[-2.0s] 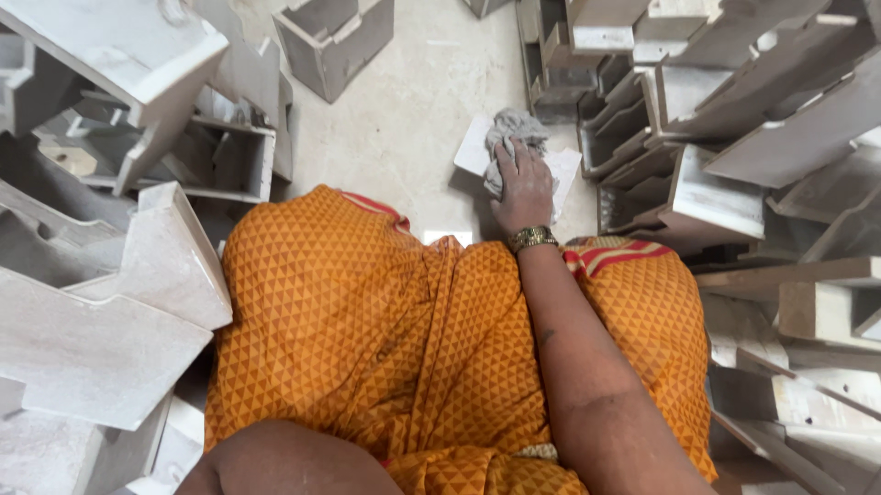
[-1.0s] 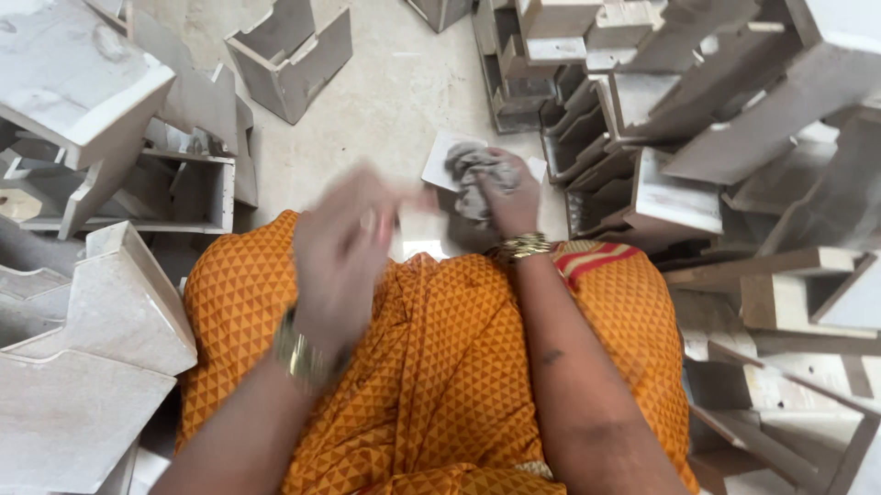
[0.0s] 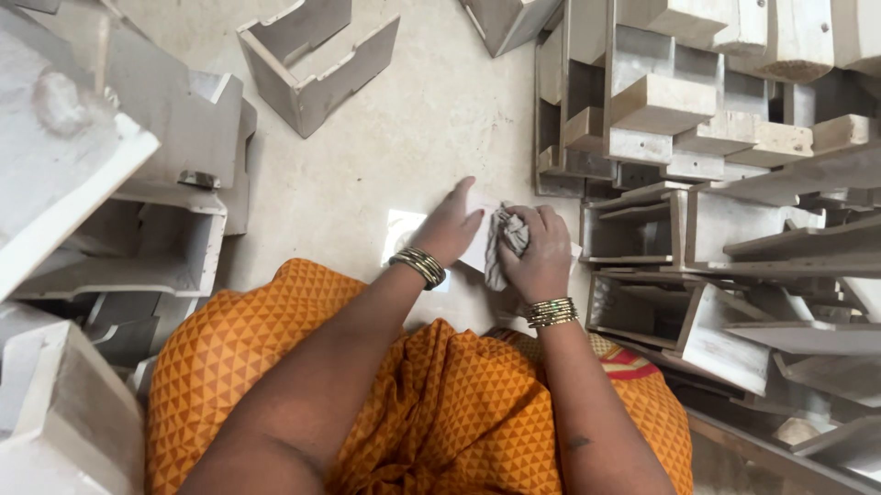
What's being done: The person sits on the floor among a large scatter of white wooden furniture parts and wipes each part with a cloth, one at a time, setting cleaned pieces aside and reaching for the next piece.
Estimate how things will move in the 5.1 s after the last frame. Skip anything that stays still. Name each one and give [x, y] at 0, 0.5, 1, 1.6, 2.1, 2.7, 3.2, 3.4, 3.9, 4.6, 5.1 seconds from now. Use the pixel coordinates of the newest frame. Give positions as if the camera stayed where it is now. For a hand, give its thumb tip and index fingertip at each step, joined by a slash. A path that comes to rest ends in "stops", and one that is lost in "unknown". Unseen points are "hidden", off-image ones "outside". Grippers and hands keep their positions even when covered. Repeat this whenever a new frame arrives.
crumpled grey cloth: [507, 241] [473, 226] [528, 240] [453, 289] [566, 250] [570, 224] [555, 224] [547, 225] [577, 226] [538, 216] [517, 223]
white U-shaped wooden holder: [496, 245] [483, 245] [481, 238] [489, 235] [493, 220] [482, 247] [488, 235] [486, 231] [492, 245] [497, 243] [489, 239]
left hand: [481, 210]/[470, 176] [458, 188]/[438, 183] [453, 192]/[433, 193] [437, 182]/[421, 189] [443, 266]/[461, 181] [454, 253]/[456, 207] [447, 220]/[452, 212] [445, 205]/[455, 200] [476, 219]/[475, 202] [467, 288]/[488, 207] [462, 289]/[487, 194]
right hand: [503, 239]/[513, 209] [466, 250]/[463, 213] [528, 239]/[544, 214] [460, 302]/[452, 274] [572, 231]/[571, 214] [581, 212]/[587, 189] [552, 229]/[559, 203] [546, 230]/[554, 204] [589, 214]/[591, 196] [518, 229]/[506, 200] [510, 237]/[512, 196]

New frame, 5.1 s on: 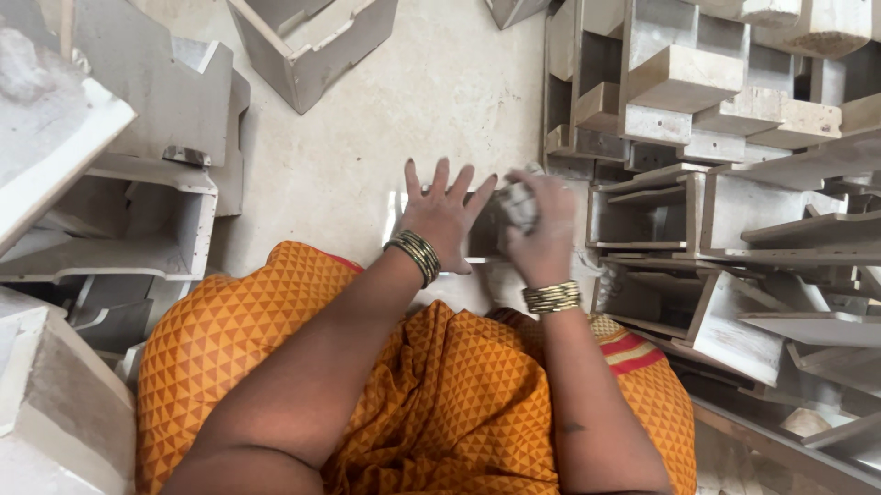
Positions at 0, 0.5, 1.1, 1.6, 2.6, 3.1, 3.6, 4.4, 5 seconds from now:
crumpled grey cloth: [523, 206] [474, 210] [546, 196] [508, 209] [584, 198] [580, 200] [603, 207] [582, 179] [487, 197]
white U-shaped wooden holder: [493, 223] [502, 223] [491, 226] [487, 226] [510, 194] [503, 195] [522, 192] [483, 192] [505, 194]
left hand: [464, 274]/[492, 176] [449, 268]/[447, 176] [457, 274]/[453, 177] [455, 272]/[452, 179] [457, 186]/[489, 143] [471, 209]/[458, 139] [476, 192]/[457, 175] [468, 142]/[459, 119] [484, 170]/[476, 131]
right hand: [515, 221]/[518, 177] [467, 224]/[479, 170] [546, 221]/[567, 174] [499, 234]/[507, 186] [578, 196]/[618, 173] [576, 199]/[608, 180] [596, 207]/[620, 196] [589, 189]/[628, 154] [437, 208]/[455, 184]

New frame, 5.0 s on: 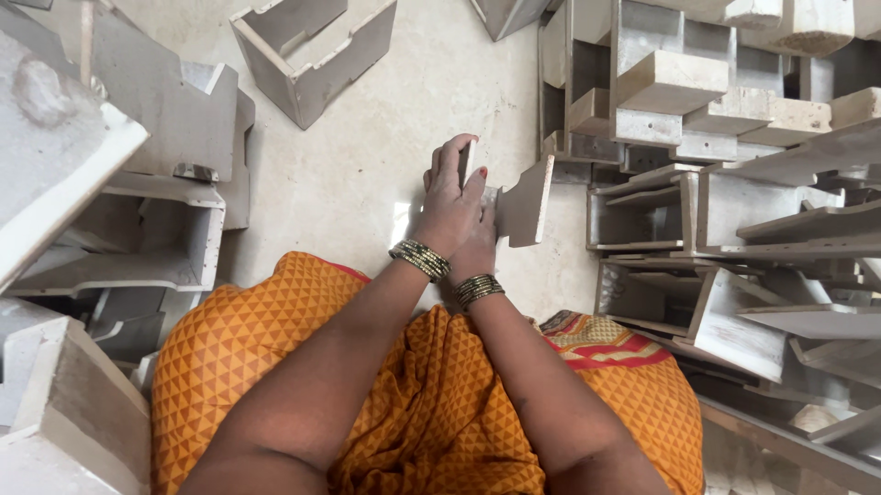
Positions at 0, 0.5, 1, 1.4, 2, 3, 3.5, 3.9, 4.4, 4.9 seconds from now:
crumpled grey cloth: [487, 203] [479, 232] [471, 259] [447, 271] [462, 264] [462, 282] [478, 263] [472, 248] [506, 238] [569, 203]
white U-shaped wooden holder: [504, 199] [507, 200] [496, 202] [490, 199] [499, 209] [510, 203] [522, 199] [496, 199] [518, 221] [489, 337]
left hand: [482, 177]/[474, 139] [484, 184]/[477, 136] [478, 183]/[463, 143] [476, 178]/[460, 142] [487, 190]/[468, 155] [496, 175]/[472, 147] [502, 175]/[481, 141] [482, 173]/[456, 140] [511, 265]/[479, 195] [470, 390]/[421, 325]
right hand: [439, 216]/[456, 192] [441, 200]/[470, 173] [431, 255]/[440, 229] [454, 268]/[450, 251] [450, 220]/[453, 201] [459, 234]/[475, 207] [447, 196]/[437, 178] [468, 235]/[479, 217] [505, 204]/[527, 177] [585, 167]/[564, 150]

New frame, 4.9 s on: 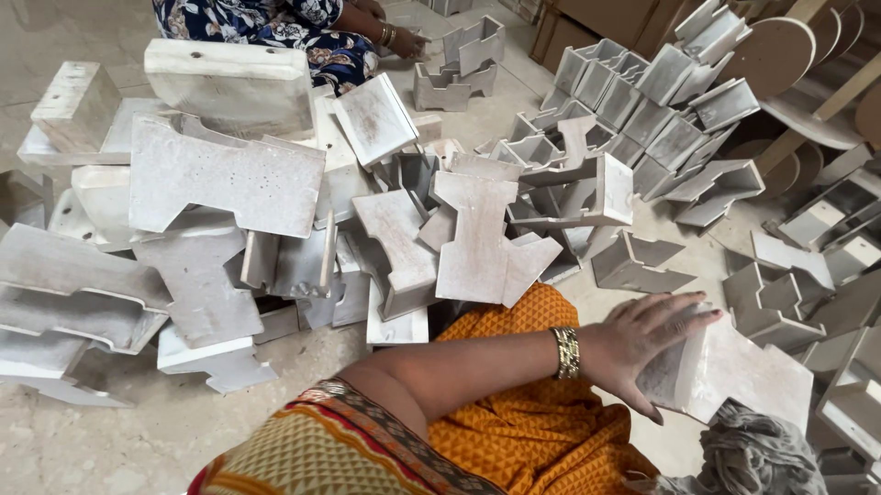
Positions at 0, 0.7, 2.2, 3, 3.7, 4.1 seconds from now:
crumpled grey cloth: [750, 454] [778, 440] [718, 467] [709, 469] [710, 468] [704, 474]
white U-shaped wooden holder: [723, 371] [456, 99] [388, 147] [391, 158] [373, 183] [379, 169]
left hand: [653, 430]/[715, 323] [450, 158]/[457, 49] [419, 170]/[418, 74] [416, 179]/[420, 102] [393, 224]/[412, 128] [505, 290]/[529, 230]
right hand: [782, 431]/[766, 417] [774, 433]/[755, 418] [753, 452]/[731, 438] [747, 449]/[729, 438] [746, 451]/[730, 439] [739, 446]/[721, 430]

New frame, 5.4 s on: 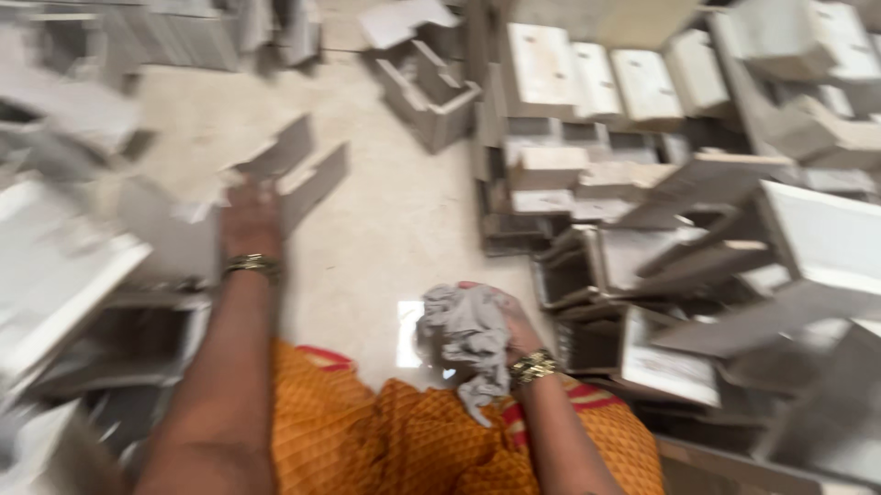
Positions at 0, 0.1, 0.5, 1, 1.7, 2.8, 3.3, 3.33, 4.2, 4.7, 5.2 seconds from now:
crumpled grey cloth: [465, 341] [465, 337] [464, 333] [522, 313] [454, 264] [445, 284] [474, 342] [489, 334] [486, 361] [461, 287] [466, 286]
white U-shaped wooden holder: [286, 179] [286, 179] [307, 197] [428, 299] [459, 287] [464, 286] [465, 285] [463, 284] [414, 305] [439, 301] [438, 302]
left hand: [263, 200]/[273, 163] [262, 210]/[260, 172] [304, 219]/[309, 211] [404, 259]/[393, 268] [424, 272]/[437, 268] [428, 276]/[440, 277] [431, 267]/[434, 269] [431, 264]/[433, 266] [435, 352]/[412, 253] [446, 351]/[443, 247] [433, 355]/[433, 248]
right hand: [480, 297]/[462, 286] [475, 298]/[460, 287] [476, 292]/[460, 288] [543, 287]/[533, 278] [439, 300]/[439, 263] [441, 310]/[436, 286] [487, 345]/[470, 329] [506, 332]/[489, 315] [490, 335]/[468, 324] [479, 281]/[484, 245] [476, 303]/[486, 270]

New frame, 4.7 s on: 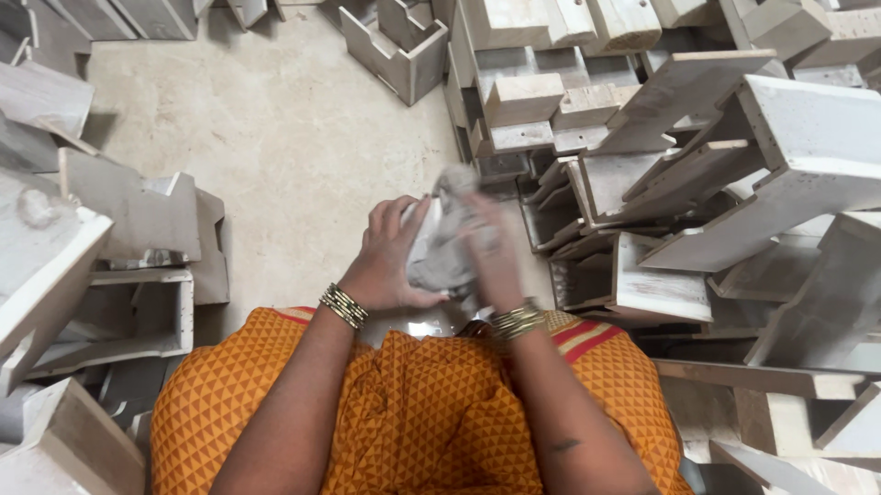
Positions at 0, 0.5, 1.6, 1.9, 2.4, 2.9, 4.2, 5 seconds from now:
crumpled grey cloth: [449, 237] [457, 239] [414, 237] [423, 231] [536, 199] [456, 254] [504, 230] [484, 258]
left hand: [441, 302]/[426, 197] [429, 307]/[417, 200] [418, 246]/[384, 197] [419, 240]/[393, 202] [423, 235]/[380, 197] [426, 234]/[380, 197] [428, 285]/[408, 191] [413, 238]/[367, 209]
right hand: [467, 228]/[468, 191] [469, 254]/[476, 220] [445, 241]/[439, 203] [445, 237]/[440, 196] [554, 206]/[555, 180] [428, 273]/[424, 255] [526, 221]/[529, 208] [479, 248]/[504, 219]

